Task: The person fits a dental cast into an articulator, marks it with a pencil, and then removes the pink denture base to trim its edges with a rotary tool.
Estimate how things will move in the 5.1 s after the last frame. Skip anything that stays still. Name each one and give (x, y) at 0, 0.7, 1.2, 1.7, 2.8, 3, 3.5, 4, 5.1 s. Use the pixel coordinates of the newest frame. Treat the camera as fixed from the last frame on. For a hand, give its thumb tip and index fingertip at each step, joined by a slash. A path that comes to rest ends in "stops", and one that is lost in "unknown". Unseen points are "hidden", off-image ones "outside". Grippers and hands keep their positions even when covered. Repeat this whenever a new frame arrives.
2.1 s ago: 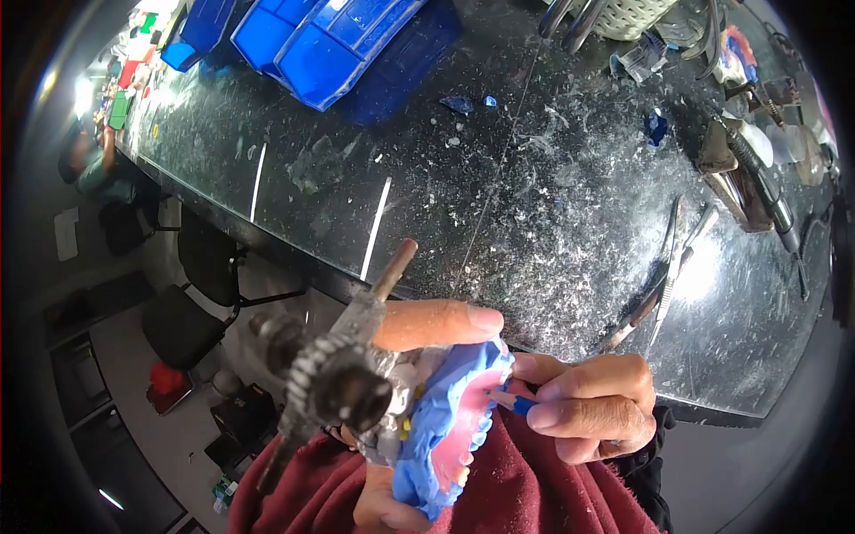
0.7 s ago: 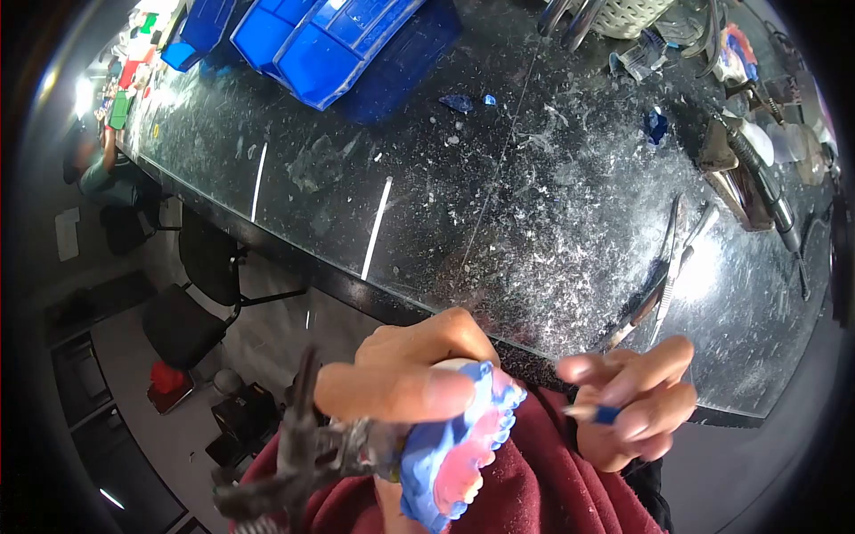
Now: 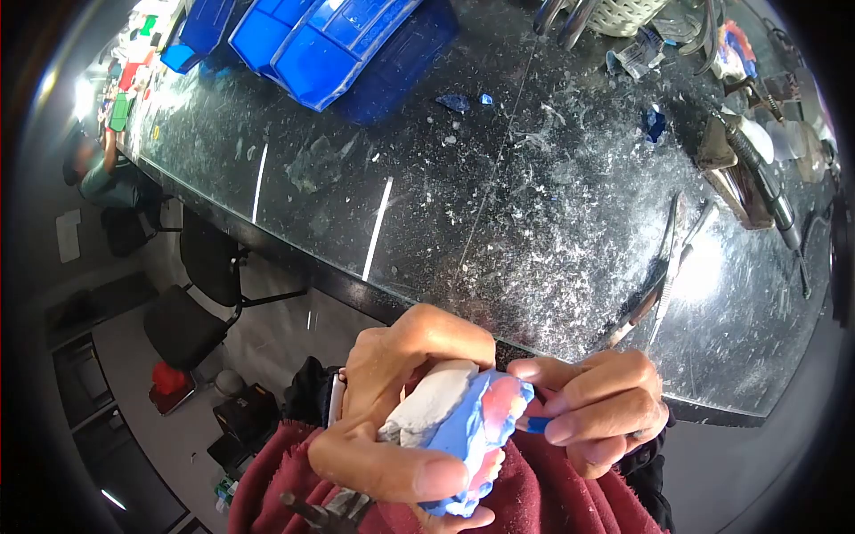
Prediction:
blue dental cast on metal articulator arm: (457, 427) (440, 428) (435, 422) (430, 419) (445, 398) (441, 399) (438, 402) (442, 397) (451, 400)
pink denture base with teeth: (494, 427) (480, 425) (475, 422) (473, 412) (479, 404) (477, 407) (473, 415) (472, 401) (480, 400)
short blue pencil: (537, 426) (609, 387) (617, 379) (605, 381) (590, 393) stops
left hand: (538, 476)/(445, 467) (516, 488)/(402, 446) (485, 495)/(366, 387) (443, 511)/(359, 344) (402, 500)/(405, 310) (407, 489)/(406, 309) (460, 511)/(366, 341) (567, 406)/(401, 368) (579, 435)/(394, 368)
right hand: (615, 450)/(558, 426) (669, 433)/(625, 388) (604, 414)/(620, 366) (613, 423)/(616, 360) (603, 427)/(592, 375) (601, 428)/(590, 376) (603, 426)/(593, 376) (601, 421)/(585, 376) (614, 421)/(592, 370)

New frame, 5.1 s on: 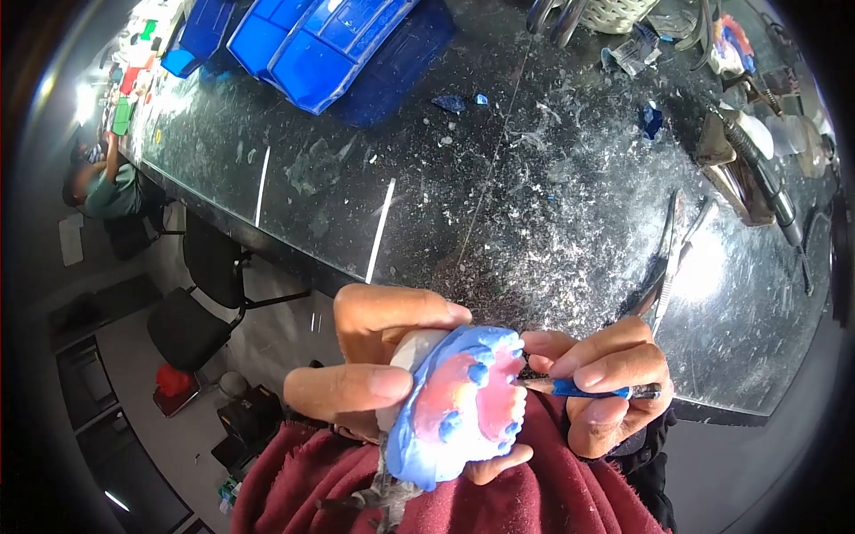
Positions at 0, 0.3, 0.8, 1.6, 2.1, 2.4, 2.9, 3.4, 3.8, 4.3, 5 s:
blue dental cast on metal articulator arm: (441, 398) (454, 402) (449, 395) (458, 346) (465, 314) (460, 310) (440, 346) (427, 343) (468, 345) (440, 372) (438, 399)
pink denture base with teeth: (470, 398) (489, 397) (498, 382) (508, 330) (502, 301) (504, 297) (494, 320) (458, 319) (493, 320) (463, 403) (460, 436)
short blue pencil: (585, 388) (576, 381) (600, 385) (614, 364) (607, 357) (606, 359) (577, 423) (580, 323) (606, 322) (580, 390) (568, 402)
left hand: (573, 435)/(383, 365) (565, 437)/(415, 363) (538, 485)/(419, 319) (375, 427)/(481, 256) (337, 349)/(460, 218) (386, 364)/(461, 220) (478, 440)/(375, 237) (286, 339)/(365, 212) (307, 330)/(368, 204) (428, 460)/(449, 311) (475, 488)/(464, 349)
right hand: (609, 421)/(586, 369) (586, 415)/(574, 367) (632, 423)/(616, 377) (641, 411)/(622, 367) (629, 403)/(614, 355) (630, 402)/(612, 351) (577, 441)/(586, 415) (558, 411)/(563, 331) (513, 411)/(596, 332) (522, 423)/(543, 405) (507, 453)/(543, 427)

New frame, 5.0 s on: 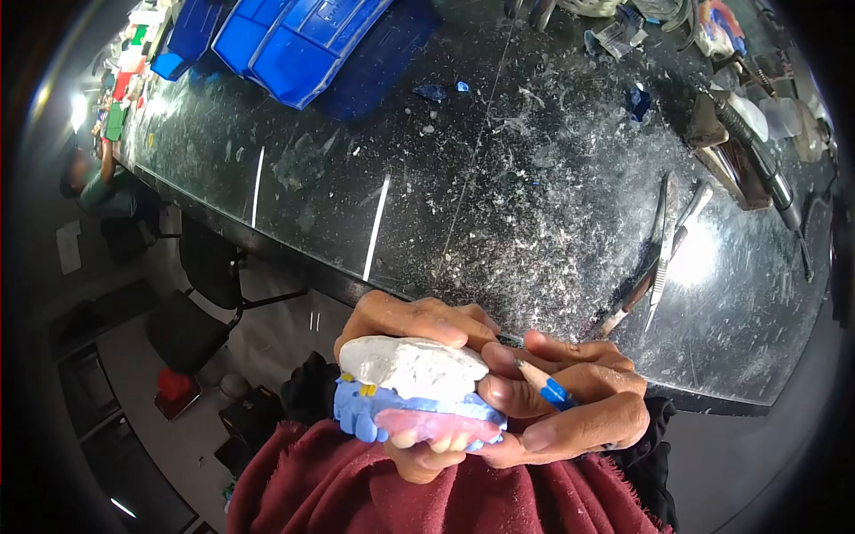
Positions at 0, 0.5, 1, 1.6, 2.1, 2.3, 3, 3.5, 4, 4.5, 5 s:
blue dental cast on metal articulator arm: (417, 390) (438, 394) (450, 416) (449, 417) (450, 403) (456, 395) (510, 391) (464, 379) (451, 361) (459, 376) (460, 377)
pink denture base with teeth: (438, 429) (452, 436) hidden hidden (445, 461) (459, 440) (534, 399) (491, 370) (481, 339) (494, 355) (497, 358)
short blue pencil: (556, 394) (593, 418) (590, 461) (589, 437) (593, 432) (607, 430) (656, 354) (648, 330) (614, 370) (581, 402) (584, 405)
left hand: (456, 484)/(442, 338) (484, 450)/(486, 337) (483, 446)/(390, 471) (518, 383)/(460, 448) (532, 396)/(432, 393) (522, 444)/(437, 349) (511, 458)/(509, 314) (530, 431)/(459, 343) (496, 322)/(490, 336) (517, 402)/(446, 326) (503, 398)/(442, 329)
right hand: (493, 447)/(527, 420) (509, 420)/(551, 429) (511, 440)/(507, 466) (496, 426)/(515, 425) (497, 425)/(521, 420) (489, 425)/(523, 424) (536, 398)/(583, 374) (549, 382)/(620, 328) (638, 453)/(629, 324) (605, 443)/(575, 383) (592, 454)/(577, 389)

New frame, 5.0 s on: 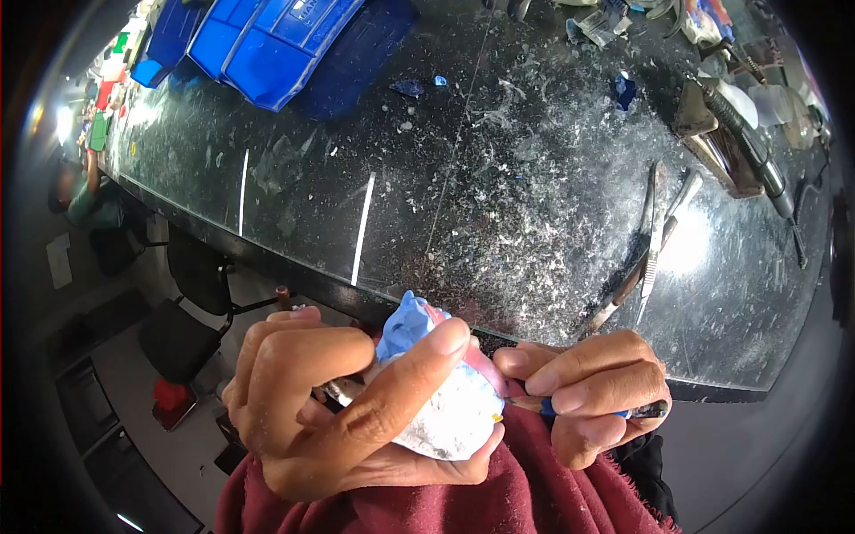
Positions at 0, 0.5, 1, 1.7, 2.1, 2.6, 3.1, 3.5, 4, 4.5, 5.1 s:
blue dental cast on metal articulator arm: (444, 384) (444, 385) (445, 383) (446, 385) (449, 385) (441, 363) (451, 393) (457, 391) (451, 377) (416, 373) (382, 386)
pink denture base with teeth: (481, 363) (481, 363) (483, 363) (484, 366) (488, 371) (472, 339) (478, 373) (484, 371) (483, 358) (466, 382) (376, 385)
short blue pencil: (574, 409) (577, 410) (576, 411) (579, 415) (583, 417) (585, 405) (627, 385) (631, 375) (652, 313) (596, 198) (602, 178)
left hand: (491, 402)/(421, 338) (490, 402)/(425, 334) (504, 405)/(426, 336) (496, 405)/(435, 337) (511, 403)/(441, 347) (510, 392)/(468, 355) (525, 463)/(417, 341) (524, 458)/(430, 342) (502, 398)/(467, 354) (452, 367)/(378, 414) (462, 444)/(301, 314)
right hand: (584, 459)/(567, 393) (589, 452)/(563, 397) (577, 468)/(564, 390) (580, 469)/(558, 400) (588, 470)/(570, 397) (580, 464)/(576, 383) (670, 414)/(628, 373) (679, 407)/(635, 358) (647, 366)/(661, 297) (557, 261)/(572, 197) (443, 460)/(434, 366)

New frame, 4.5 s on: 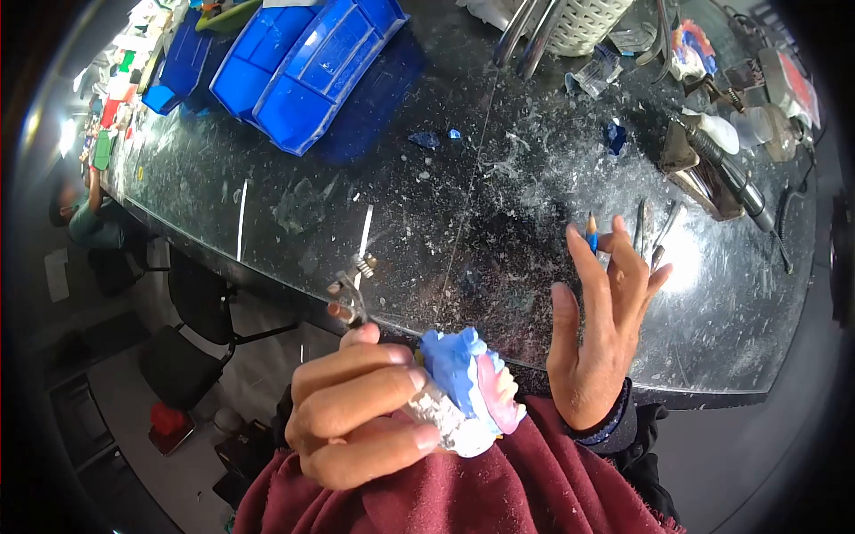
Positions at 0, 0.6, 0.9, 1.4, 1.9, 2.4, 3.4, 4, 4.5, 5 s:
blue dental cast on metal articulator arm: (457, 390) (423, 404) (421, 399) (412, 404) (391, 405) (401, 395) (420, 393) (409, 407) (390, 428) (378, 447)
pink denture base with teeth: (497, 394) (418, 404) (402, 391) (395, 386) (365, 394) (373, 383) (391, 413) (395, 443) (403, 456) (394, 454)
short blue pencil: (592, 238) (599, 217) stops
left hand: (482, 384)/(431, 423) (492, 447)/(361, 347) (431, 498)/(377, 314) (419, 507)/(395, 310) (467, 490)/(324, 327) (477, 477)/(342, 321) (445, 502)/(384, 292) (393, 424)/(327, 349) (385, 406)/(323, 436) (432, 451)/(393, 390)
right hand: (559, 293)/(571, 239) (472, 467)/(465, 386) (461, 468)/(450, 409) (443, 474)/(436, 420) (457, 437)/(423, 402) (458, 427)/(432, 396) (445, 462)/(443, 417) (440, 467)/(458, 429) (439, 440)/(448, 422) (454, 468)/(437, 425)

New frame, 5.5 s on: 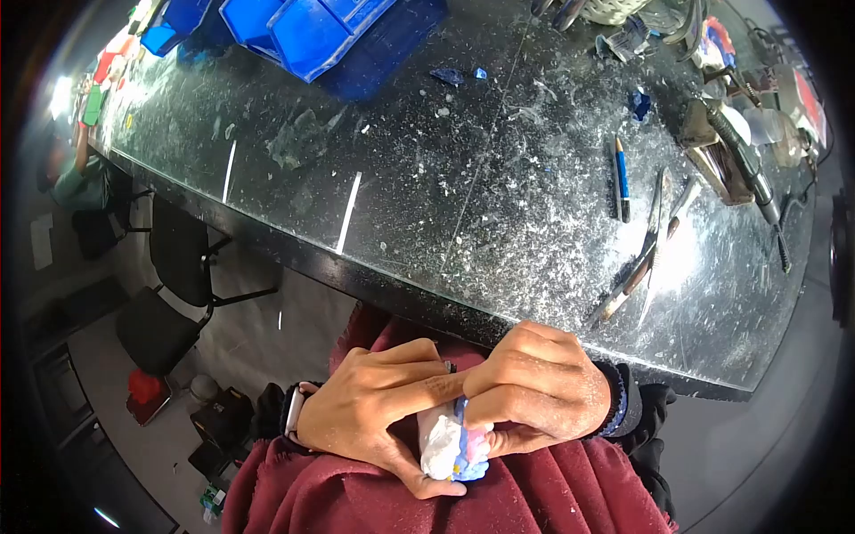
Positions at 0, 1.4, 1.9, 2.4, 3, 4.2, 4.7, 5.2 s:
blue dental cast on metal articulator arm: (450, 438) (421, 375) (434, 373) (435, 374) (435, 386) (522, 351) (487, 193) (487, 193)
pink denture base with teeth: (478, 438) (425, 347) (439, 346) (441, 345) (556, 348) (628, 351) (660, 384) (594, 482)
left hand: (460, 475)/(463, 389) (470, 423)/(401, 324) (481, 410)/(412, 325) (478, 411)/(416, 323) (463, 440)/(422, 330) (549, 382)/(532, 316) (514, 257)/(461, 172) (561, 498)/(609, 437)
right hand: (468, 436)/(479, 408) (467, 421)/(477, 381) (462, 426)/(465, 403) (458, 420)/(480, 404) (532, 395)/(526, 380) (642, 387)/(646, 362) (692, 390)/(688, 375) (626, 494)/(617, 466)

